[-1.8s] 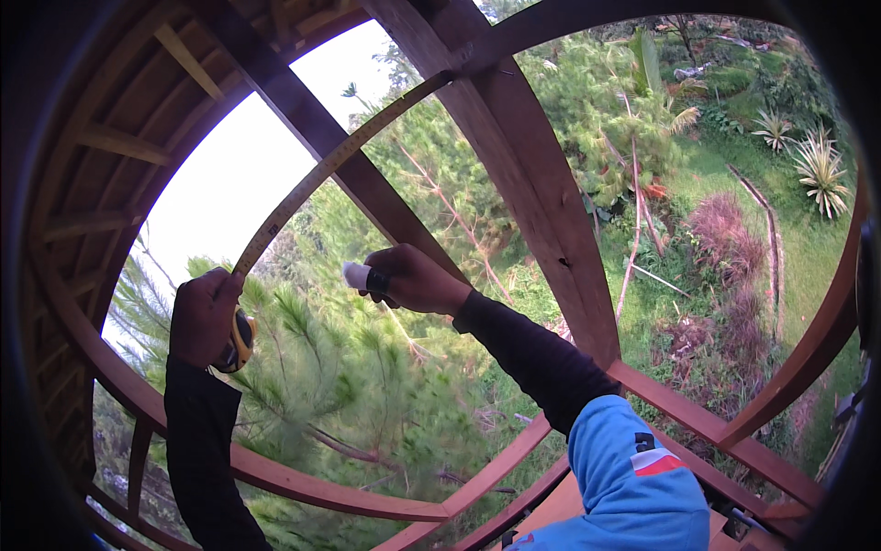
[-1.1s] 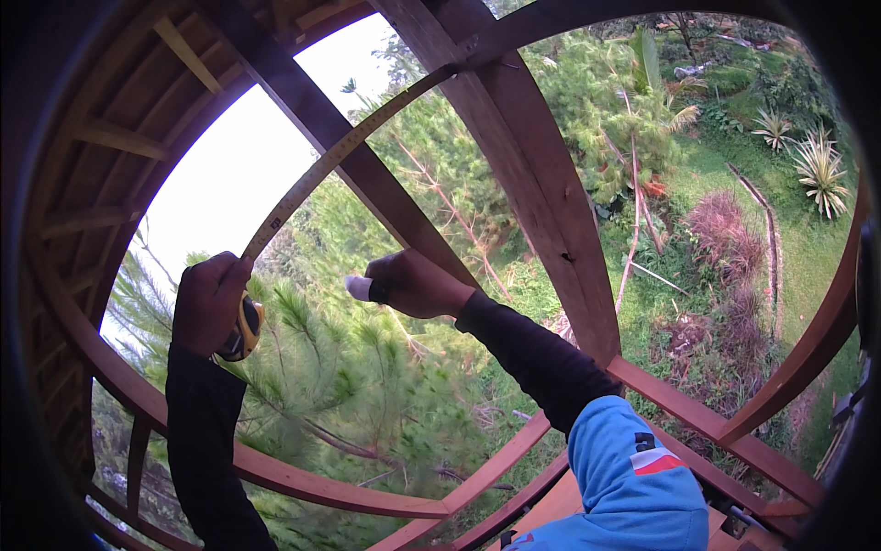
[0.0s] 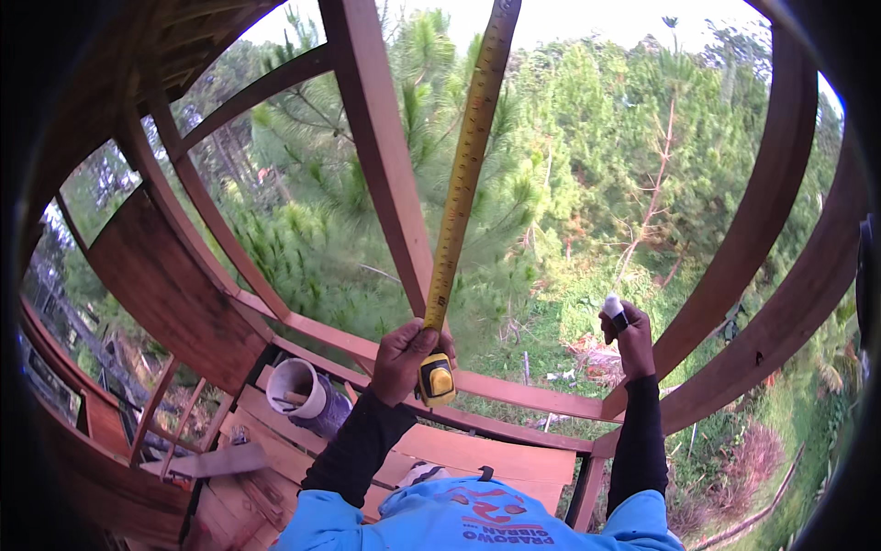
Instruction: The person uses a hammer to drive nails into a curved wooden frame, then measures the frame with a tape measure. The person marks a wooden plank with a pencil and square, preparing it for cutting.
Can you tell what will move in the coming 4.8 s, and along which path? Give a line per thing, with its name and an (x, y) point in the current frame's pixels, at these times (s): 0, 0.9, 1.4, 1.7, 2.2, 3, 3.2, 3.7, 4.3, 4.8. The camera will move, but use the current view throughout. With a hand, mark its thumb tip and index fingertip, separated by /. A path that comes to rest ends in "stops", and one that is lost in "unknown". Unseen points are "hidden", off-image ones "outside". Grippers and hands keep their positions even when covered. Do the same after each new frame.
yellow and black tape measure: (436, 379) (302, 477) (295, 493) (309, 496) (315, 525) outside outside outside hidden hidden
left hand: (428, 330)/(441, 339) (277, 454)/(293, 456) (267, 489)/(279, 487) (284, 502)/(294, 498) (296, 537)/(303, 532) outside outside outside unknown
right hand: (610, 307)/(599, 315) (420, 452)/(427, 454) (364, 448)/(374, 445) (355, 428)/(362, 426) (326, 476)/(332, 474) outside outside outside unknown

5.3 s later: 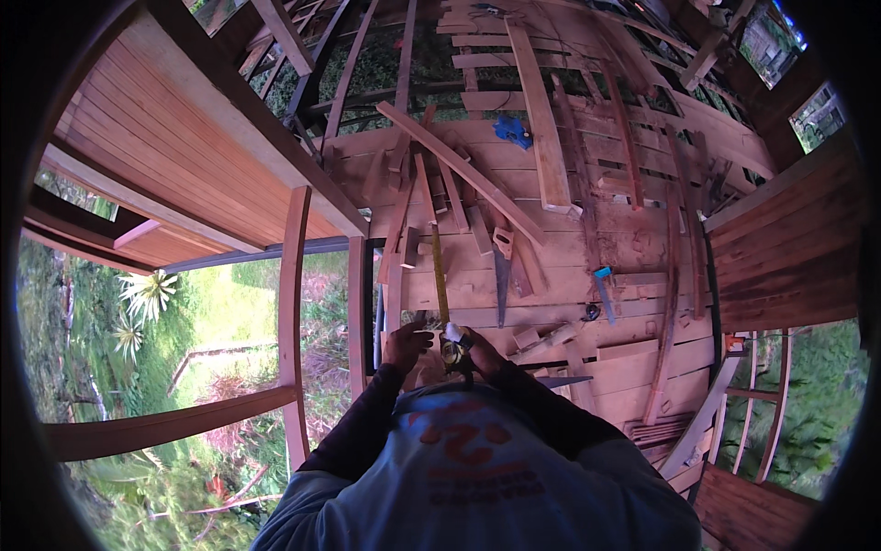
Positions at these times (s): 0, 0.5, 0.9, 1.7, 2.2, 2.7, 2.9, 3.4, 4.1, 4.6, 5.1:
yellow and black tape measure: (453, 354) (499, 319) (489, 313) (522, 339) (487, 315) (507, 304) (516, 295) (518, 316) (529, 342) stops
short brown wooden plank: (479, 229) (479, 229) (479, 229) (479, 229) (479, 229) (479, 229) (480, 232) (477, 232) (511, 257) (520, 270) (520, 284)
left hand: (424, 334)/(425, 320) (454, 295)/(458, 286) (453, 268)/(459, 262) (461, 282)/(464, 278) (455, 240)/(453, 244) (460, 236)/(461, 232) (476, 228)/(487, 225) (473, 229)/(483, 227) (517, 254)/(510, 259) (524, 266)/(521, 272) (521, 287)/(511, 291)
right hand: (454, 329)/(444, 334) (516, 298)/(498, 309) (512, 297)/(492, 302) (551, 336)/(527, 333) (507, 311)/(492, 312) (518, 303)/(517, 303) (523, 294)/(521, 294) (521, 312)/(525, 312) (532, 334)/(535, 342) (529, 345)/(534, 349) (528, 335)/(531, 341)

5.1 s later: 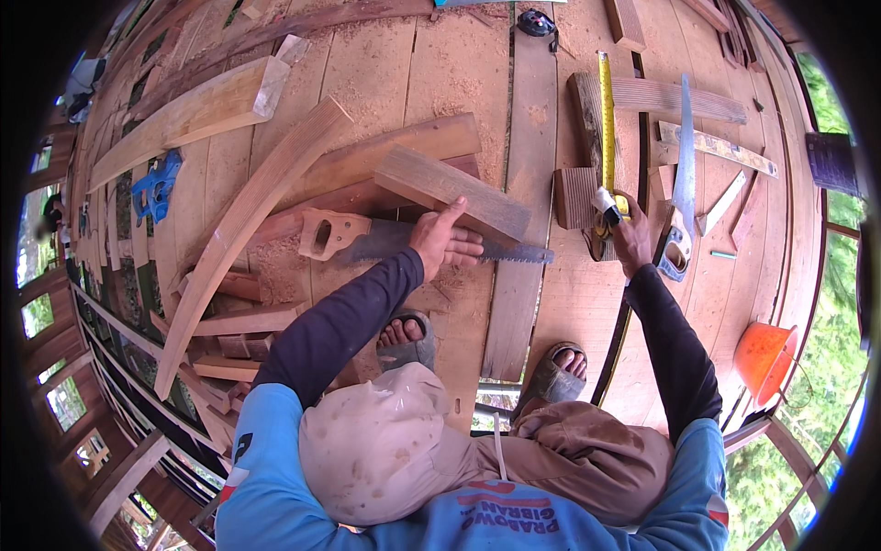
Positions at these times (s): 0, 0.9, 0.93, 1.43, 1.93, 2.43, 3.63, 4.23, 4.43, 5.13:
yellow and black tape measure: (611, 211) (635, 228) (635, 225) (596, 192) (560, 198) (642, 199) (648, 244) (643, 222) stops
short brown wooden plank: (452, 196) (461, 203) (462, 198) (401, 152) (410, 159) (402, 161) (562, 192) (561, 193) (563, 191) (574, 193)
small ridged wooden block: (574, 197) (574, 197) (574, 197) (568, 196) (545, 205) (529, 209) (529, 209) (529, 209) (529, 209) hidden
long weathered timber block: (593, 145) (593, 145) (593, 145) (593, 145) (593, 145) (605, 163) (578, 157) stops
left hand: (463, 198)/(469, 220) (445, 226)/(456, 174) (446, 221)/(453, 170) (414, 175)/(389, 142) (417, 185)/(391, 151) (411, 191)/(386, 155) (478, 148)/(468, 138) (490, 168)/(480, 168) (490, 169)/(480, 151) (581, 191)/(582, 181)
right hand: (604, 202)/(608, 194) (640, 213)/(636, 204) (640, 211)/(636, 203) (587, 183)/(591, 184) (548, 185)/(551, 176) (646, 181)/(638, 180) (634, 255)/(641, 226) (637, 233)/(636, 197) (636, 233)/(635, 196) (631, 237)/(639, 197)

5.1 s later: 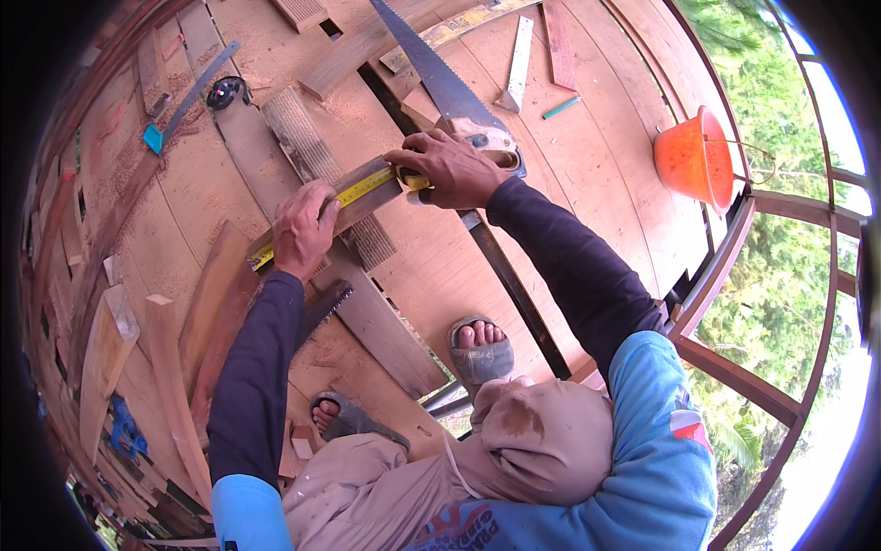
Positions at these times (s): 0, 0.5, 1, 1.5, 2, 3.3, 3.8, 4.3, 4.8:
yellow and black tape measure: (416, 175) (425, 179) (425, 179) (424, 179) (420, 179) (424, 179) (428, 180) (412, 168) (391, 180)
green carpenter pencil: (560, 107) (568, 103) (570, 104) (548, 124) (545, 161) (563, 206) (519, 182) (407, 172) (414, 163)
left hand: (334, 203)/(328, 195) (334, 204)/(328, 200) (334, 207)/(327, 201) (332, 206)/(326, 202) (334, 203)/(325, 199) (332, 203)/(325, 194) (347, 196)/(338, 193) (354, 192)/(347, 187) (354, 198)/(346, 184)
right hand: (417, 192)/(389, 153) (541, 111)/(543, 105) (543, 126)/(554, 127) (541, 145)/(544, 139) (548, 164)/(549, 148) (567, 203)/(571, 191) (528, 172)/(513, 161) (413, 152)/(397, 146) (398, 167)/(394, 162)

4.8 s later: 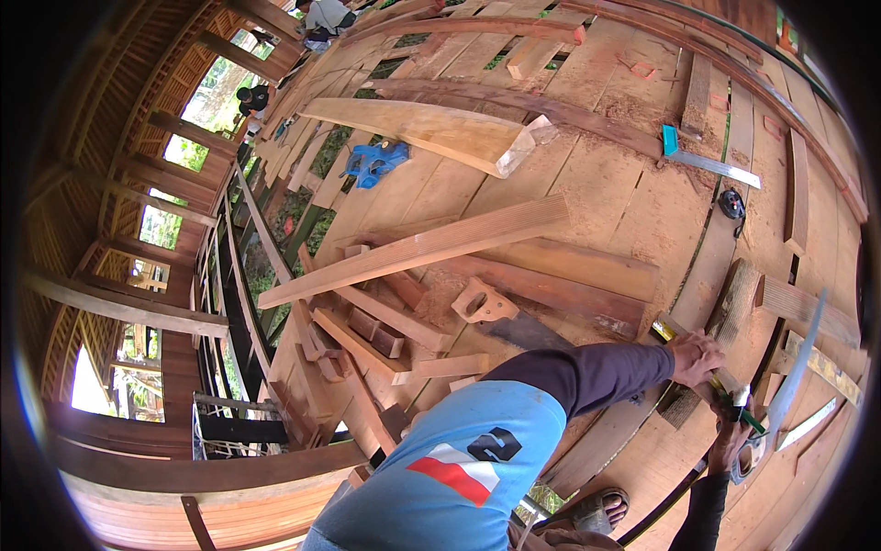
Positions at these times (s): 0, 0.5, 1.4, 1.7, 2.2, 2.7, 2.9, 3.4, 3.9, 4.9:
yellow and black tape measure: (727, 401) (733, 404) (738, 428) stops
green carpenter pencil: (745, 416) (742, 414) (734, 397) stops
left hand: (708, 378)/(715, 366) (703, 366)/(709, 358) (701, 360)/(713, 354) (702, 361)/(714, 355) (702, 360)/(714, 354) (703, 363)/(715, 356) stops
right hand: (737, 403)/(736, 394) (733, 388)/(729, 381) (716, 380)/(719, 373) stops

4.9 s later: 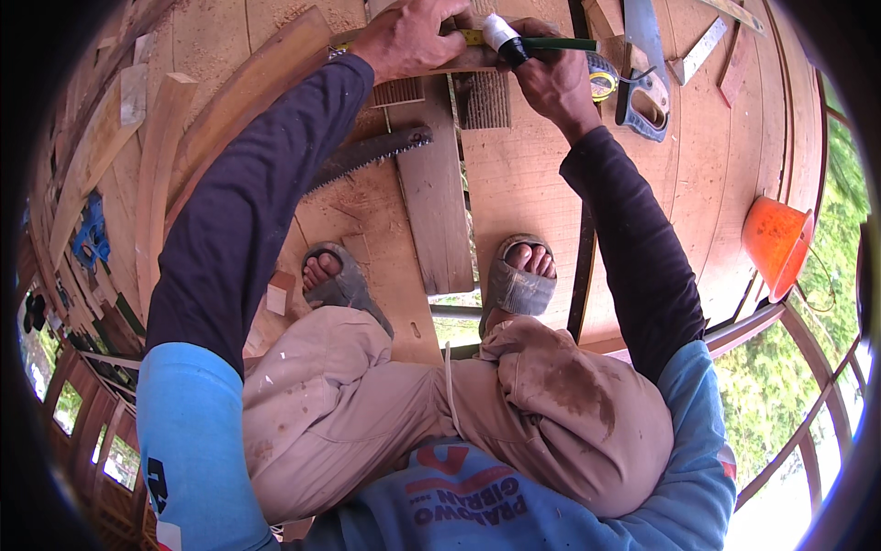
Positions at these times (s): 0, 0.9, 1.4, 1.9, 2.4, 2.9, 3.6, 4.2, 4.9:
yellow and black tape measure: (600, 79) (599, 79) (605, 82) (606, 73) (600, 77) (600, 78) (599, 79) (587, 74) (588, 96)
green carpenter pencil: (546, 43) (543, 42) (577, 57) (583, 66) (552, 42) (547, 45) (544, 46) (668, 98) (633, 86)
left hand: (465, 28)/(470, 16) (467, 28)/(471, 19) (463, 29)/(466, 16) (461, 29)/(462, 21) (461, 30)/(469, 16) (462, 30)/(470, 18) (465, 28)/(470, 18) (458, 36)/(460, 23) (457, 44)/(446, 34)
right hand: (500, 46)/(503, 31) (498, 47)/(503, 31) (523, 36)/(513, 29) (529, 46)/(522, 37) (503, 41)/(506, 32) (501, 45)/(504, 33) (500, 53)/(502, 35) (645, 57)/(628, 43) (614, 68)/(608, 66)

